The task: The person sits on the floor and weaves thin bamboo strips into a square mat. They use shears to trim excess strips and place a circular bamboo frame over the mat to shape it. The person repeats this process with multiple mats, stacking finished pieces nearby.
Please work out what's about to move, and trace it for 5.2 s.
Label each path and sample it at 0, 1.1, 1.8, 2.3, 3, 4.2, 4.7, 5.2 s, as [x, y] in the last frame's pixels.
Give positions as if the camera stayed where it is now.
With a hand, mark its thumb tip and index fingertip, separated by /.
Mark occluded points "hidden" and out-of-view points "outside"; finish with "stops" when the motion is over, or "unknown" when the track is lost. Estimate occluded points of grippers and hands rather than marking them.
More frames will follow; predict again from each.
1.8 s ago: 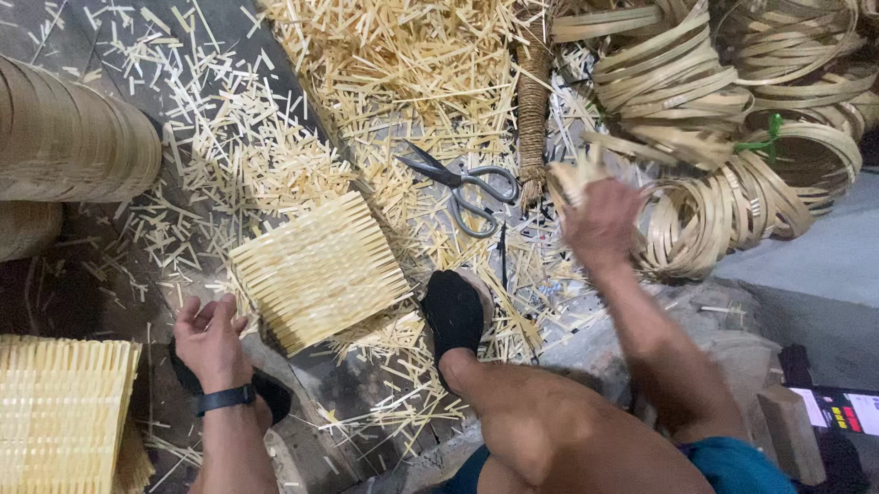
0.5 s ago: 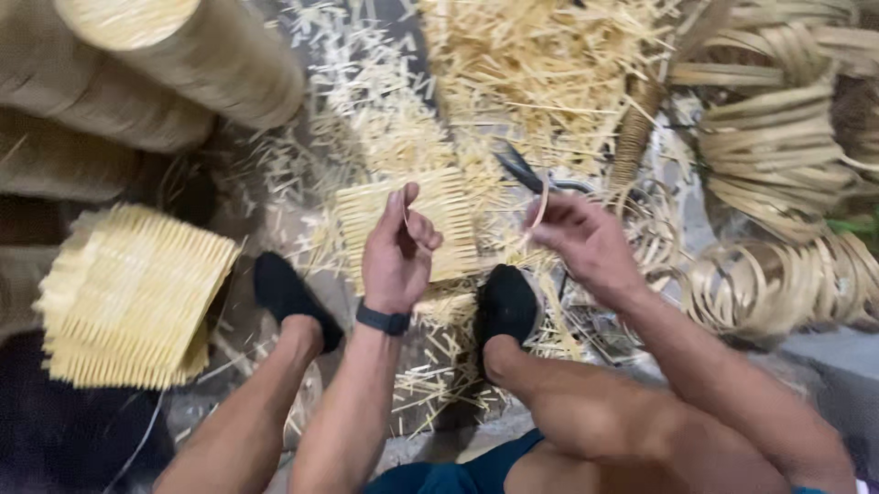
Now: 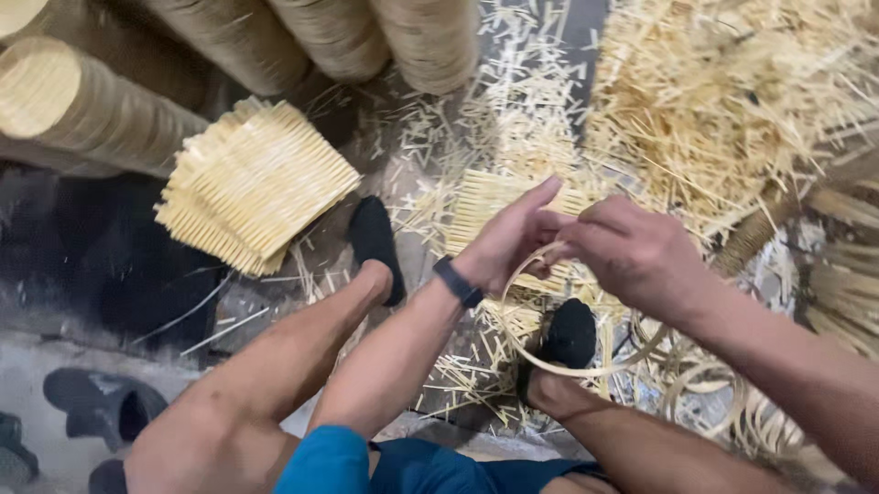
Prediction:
woven bamboo mat: [505, 222] [505, 222] [505, 222] [505, 222] [505, 222] [518, 229] [518, 221] [525, 229]
bamboo ring: [582, 309] [517, 247] [513, 233] [515, 235] [518, 236] [517, 231] [517, 222] [525, 230]
left hand: [546, 186]/[564, 234] [478, 166]/[466, 191] [468, 224]/[465, 220] [472, 223]/[465, 219] [475, 224]/[467, 219] [520, 178]/[519, 181] [498, 186]/[489, 180] [521, 194]/[507, 161]
right hand: [573, 241]/[573, 232] [584, 175]/[585, 212] [556, 236]/[563, 233] [557, 238]/[564, 234] [559, 240]/[569, 237] [538, 186]/[541, 193] [503, 172]/[524, 184] [583, 170]/[594, 159]

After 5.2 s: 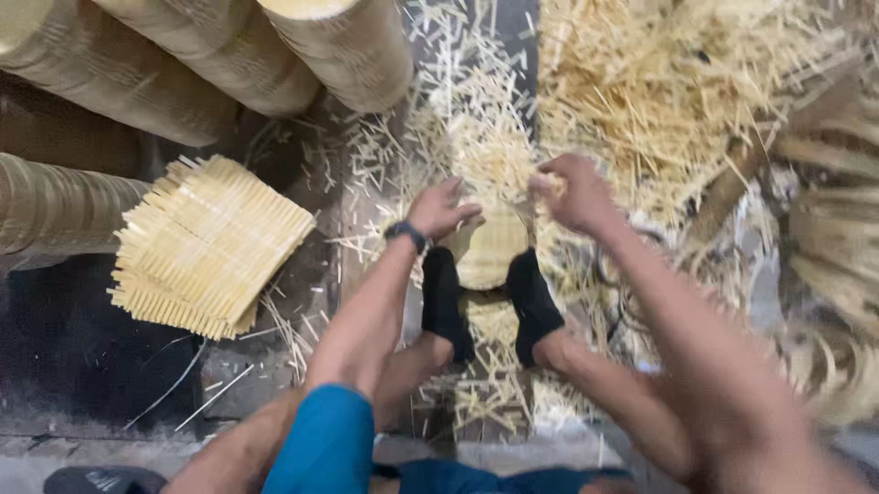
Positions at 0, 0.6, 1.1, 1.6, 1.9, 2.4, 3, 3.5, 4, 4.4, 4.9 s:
metal shears: [625, 281] [625, 281] [632, 222] [601, 192] [547, 219] [516, 252] [542, 229] [550, 221] [550, 220] [551, 214] [572, 216]
round wooden mold: hidden [499, 239] [499, 213] [507, 223] [480, 237] [473, 253] [474, 243] [484, 239] [498, 241] [499, 240] [507, 237]
woven bamboo mat: [488, 244] [483, 241] [479, 228] [495, 239] [485, 242] [493, 248] [484, 251] [481, 250] [490, 251] [491, 252] [498, 251]
left hand: [477, 210]/[458, 178] [460, 279]/[463, 262] [495, 247]/[472, 206] [505, 262]/[483, 210] [497, 264]/[484, 216] [497, 276]/[515, 214] [512, 270]/[485, 218] [506, 272]/[472, 220] [488, 286]/[491, 226] [481, 275]/[510, 233] [504, 286]/[489, 219]
right hand: [529, 182]/[539, 167] [593, 288]/[603, 284] [615, 279]/[630, 261] [561, 264]/[592, 244] [577, 251]/[586, 238] [569, 258]/[598, 237] [580, 245]/[595, 237] [564, 259]/[590, 241] [565, 252]/[586, 243] [564, 256]/[584, 234] [581, 246]/[596, 237]

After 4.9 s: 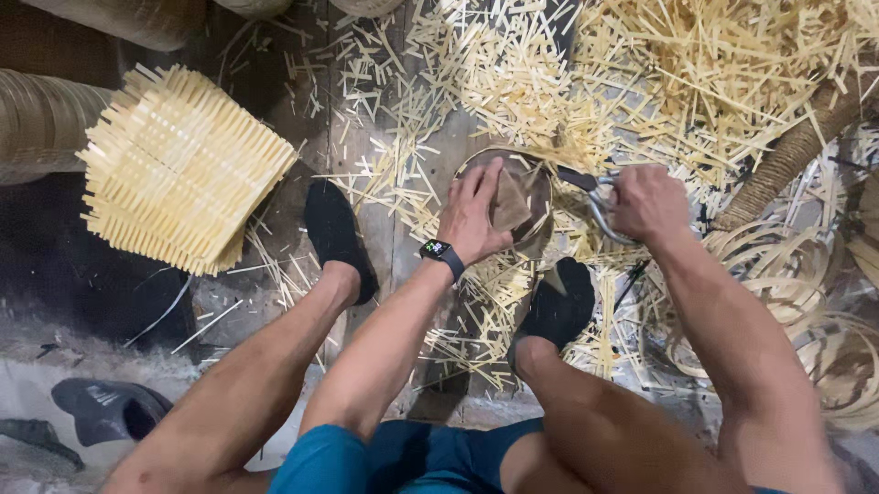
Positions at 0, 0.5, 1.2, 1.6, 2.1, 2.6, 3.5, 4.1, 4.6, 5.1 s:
metal shears: [588, 184] [589, 187] [645, 161] stops
round wooden mold: [504, 196] [506, 190] [537, 199] [537, 199] [537, 199] [537, 199] [646, 196] [635, 208] [630, 201] [620, 204]
woven bamboo mat: [504, 196] [501, 192] hidden hidden hidden hidden [488, 205] [493, 25] outside outside
bamboo ring: [504, 196] [501, 192] [505, 206] [514, 215] [514, 216] [517, 191] [488, 205] [493, 25] outside outside
left hand: [507, 236]/[498, 157] [518, 235]/[514, 155] [502, 160]/[503, 154] [519, 166]/[518, 161] [471, 206]/[463, 204] [493, 223]/[498, 229] [453, 168]/[445, 182] [460, 107]/[475, 91] outside outside
right hand: [606, 195]/[626, 186] [598, 203]/[629, 189] [593, 205]/[616, 185] [551, 194]/[555, 196] [553, 226]/[555, 232] [547, 222]/[547, 230] [633, 207]/[680, 187] [613, 210]/[678, 179] [609, 209]/[674, 178] [635, 142]/[703, 75]

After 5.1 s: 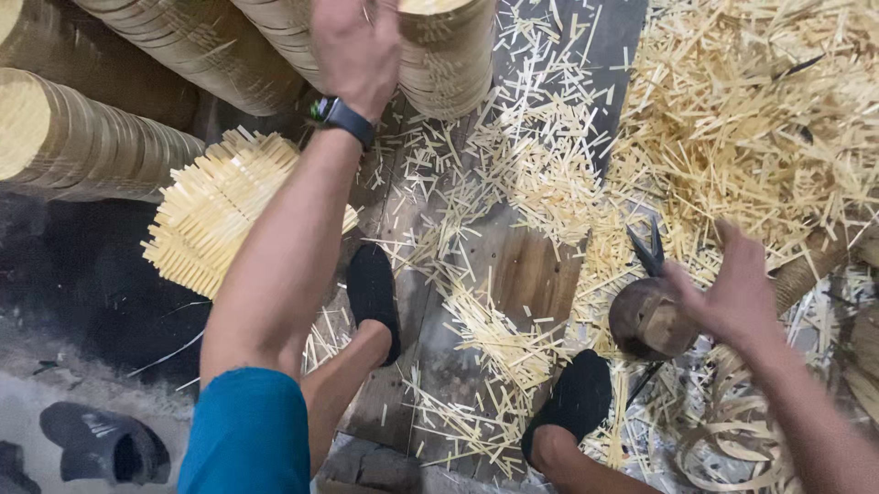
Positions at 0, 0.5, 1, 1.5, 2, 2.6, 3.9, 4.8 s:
round wooden mold: [654, 320] [654, 320] [654, 320] [660, 330] [572, 288] [526, 273] [526, 273] hidden
woven bamboo mat: [240, 209] [240, 209] [240, 209] [240, 209] [240, 209] [262, 210] [361, 162] [535, 285]
left hand: outside outside/[372, 10] [378, 1]/[377, 17] [468, 213]/[449, 199] [533, 273]/[531, 259] [312, 232]/[304, 221] [328, 226]/[328, 225] [478, 284]/[468, 271]
right hand: [666, 268]/[724, 224] [556, 17]/outside [570, 33]/[581, 9] [644, 329]/[716, 305] [629, 310]/[603, 297] [579, 320]/[572, 320] [599, 312]/[582, 312] [568, 303]/[580, 293]

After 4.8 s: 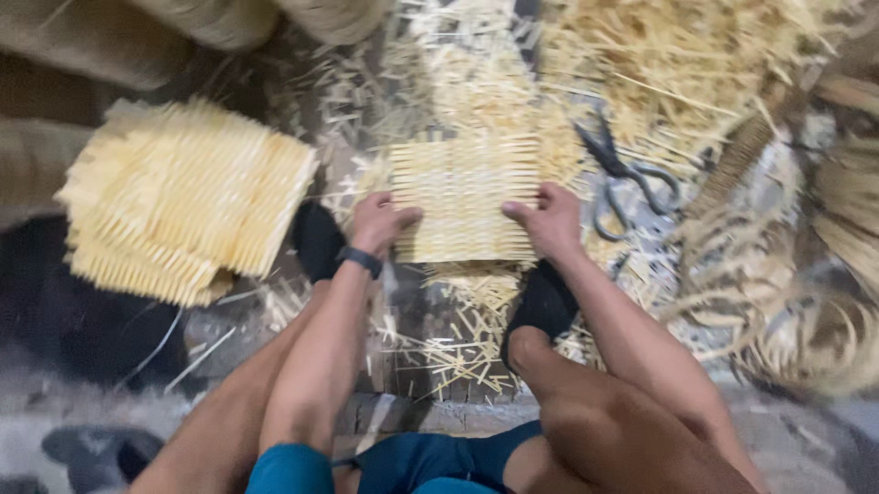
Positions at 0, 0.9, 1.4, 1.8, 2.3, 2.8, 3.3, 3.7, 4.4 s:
bamboo ring: hidden [827, 220] [875, 198] [634, 231] [530, 328] [448, 222] [457, 237] [456, 208] [462, 204]
left hand: [415, 214]/[403, 204] [366, 179]/[342, 162] [428, 188]/[409, 163] [566, 172]/[579, 168] [464, 177]/[501, 235] [370, 162]/[412, 170] [390, 169]/[384, 199] [400, 194]/[398, 190] [417, 205]/[407, 196]
right hand: [504, 208]/[515, 195] [875, 231]/[865, 229] outside [733, 184]/[763, 192] [498, 256]/[506, 250] [495, 163]/[488, 158] [506, 162]/[527, 203] [507, 201]/[515, 195] [510, 197]/[517, 192]

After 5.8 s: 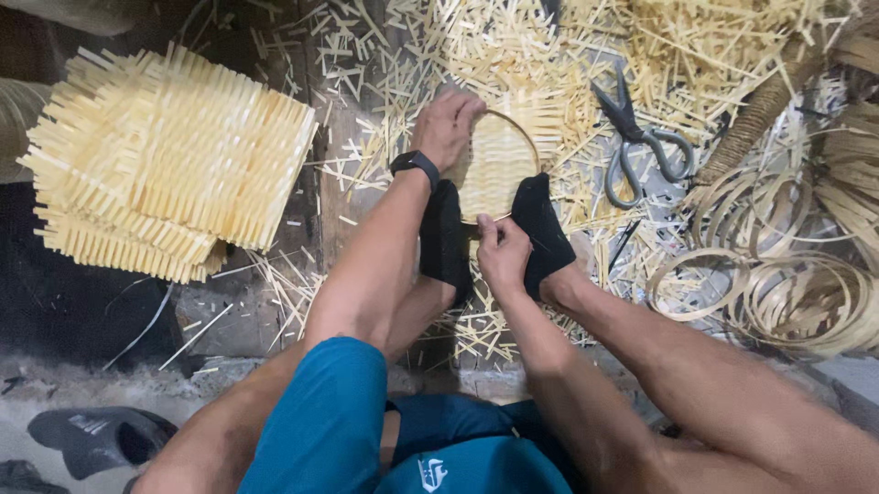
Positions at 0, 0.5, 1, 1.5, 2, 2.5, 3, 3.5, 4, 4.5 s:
metal shears: [633, 134] [633, 134] [633, 134] [614, 144] [601, 182] [578, 159] [561, 147] [568, 149] [576, 150] [556, 150]
round wooden mold: hidden hidden [501, 139] [472, 168] [494, 157] [501, 164] stops
woven bamboo mat: [497, 158] [484, 169] [510, 128] [481, 171] [500, 156] [506, 159] stops
bamboo ring: [490, 166] [484, 172] [506, 127] [473, 168] [494, 157] [501, 162] stops
left hand: [473, 103]/[479, 106] [471, 109]/[468, 110] [485, 151]/[485, 128] [490, 203]/[437, 153] [502, 195]/[508, 135] [489, 198]/[512, 140] [518, 200]/[530, 146] [513, 204]/[506, 133] [506, 199]/[507, 127] [534, 196]/[520, 141]
right hand: [482, 214]/[486, 231] [496, 110]/[506, 124] [708, 129]/[719, 128] [615, 196]/[650, 167] [592, 208]/[620, 197] [584, 175]/[613, 156] [583, 166]/[614, 147] [588, 160]/[607, 153] [585, 167]/[618, 152] [581, 167]/[615, 155]

